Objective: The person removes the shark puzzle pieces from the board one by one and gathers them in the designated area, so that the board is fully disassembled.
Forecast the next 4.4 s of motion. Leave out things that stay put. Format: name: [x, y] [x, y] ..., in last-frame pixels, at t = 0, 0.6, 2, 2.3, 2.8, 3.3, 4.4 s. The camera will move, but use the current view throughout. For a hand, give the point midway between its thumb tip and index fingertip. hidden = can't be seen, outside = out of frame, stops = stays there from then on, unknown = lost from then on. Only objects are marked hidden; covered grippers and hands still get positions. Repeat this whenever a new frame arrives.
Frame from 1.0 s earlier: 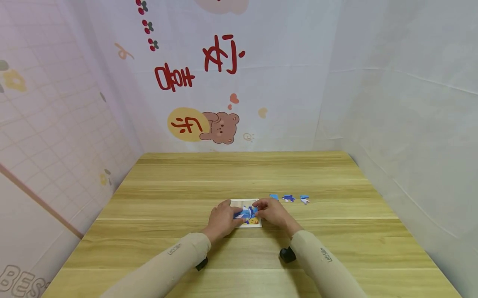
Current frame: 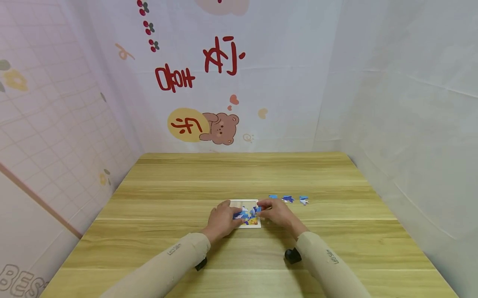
blue and white striped puzzle piece: [256, 210] [271, 213] [273, 213] stops
right hand: [257, 211] [274, 214] [277, 213] [268, 210] [247, 213] stops

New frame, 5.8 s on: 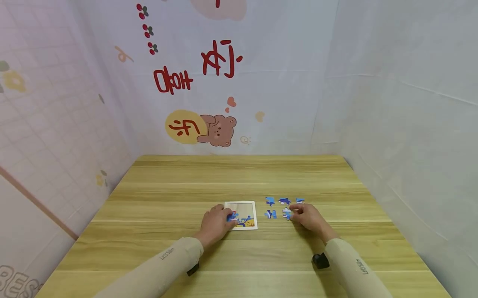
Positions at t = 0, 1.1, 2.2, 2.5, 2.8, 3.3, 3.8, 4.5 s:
blue and red puzzle piece: [234, 216] [234, 216] [231, 215] [231, 214] [231, 214] [232, 212] [272, 205] [303, 213]
right hand: [291, 216] [237, 216] [235, 217] [232, 215] [231, 215] [232, 212] [271, 206] [306, 214]

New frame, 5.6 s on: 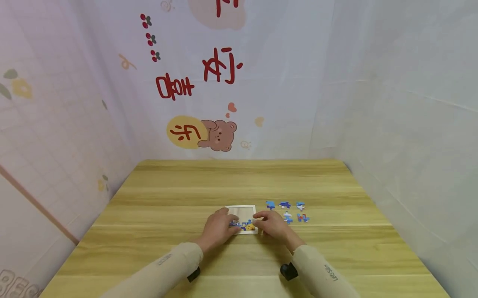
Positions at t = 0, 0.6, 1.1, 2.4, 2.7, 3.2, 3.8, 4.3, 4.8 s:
puzzle piece with orange fish: [251, 227] [250, 224] [250, 223] [251, 219] [264, 217] [276, 227] [275, 230] hidden hidden
right hand: [253, 223] [250, 224] [251, 225] [250, 221] [263, 219] [276, 229] [275, 231] [254, 227] [245, 226]

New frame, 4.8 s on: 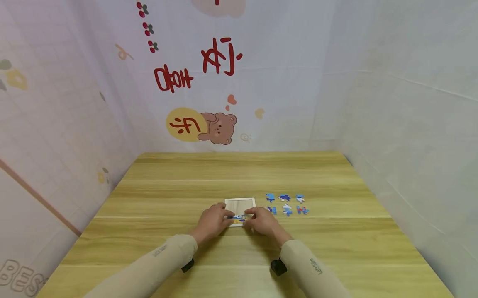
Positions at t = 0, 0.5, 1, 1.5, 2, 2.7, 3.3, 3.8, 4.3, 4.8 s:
dark blue, white and yellow puzzle piece: [240, 219] [241, 219] [240, 218] [256, 212] [291, 222] stops
right hand: [243, 221] [242, 222] [241, 222] [255, 214] [294, 224] [292, 223] [248, 218] [233, 219] stops

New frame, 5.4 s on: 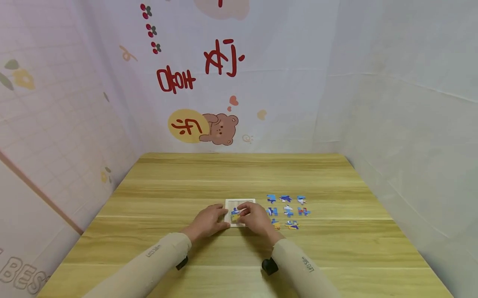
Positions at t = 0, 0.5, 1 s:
blue and yellow corner puzzle piece: [236, 214] [260, 211] [299, 213]
right hand: [237, 217] [261, 213] [300, 216]

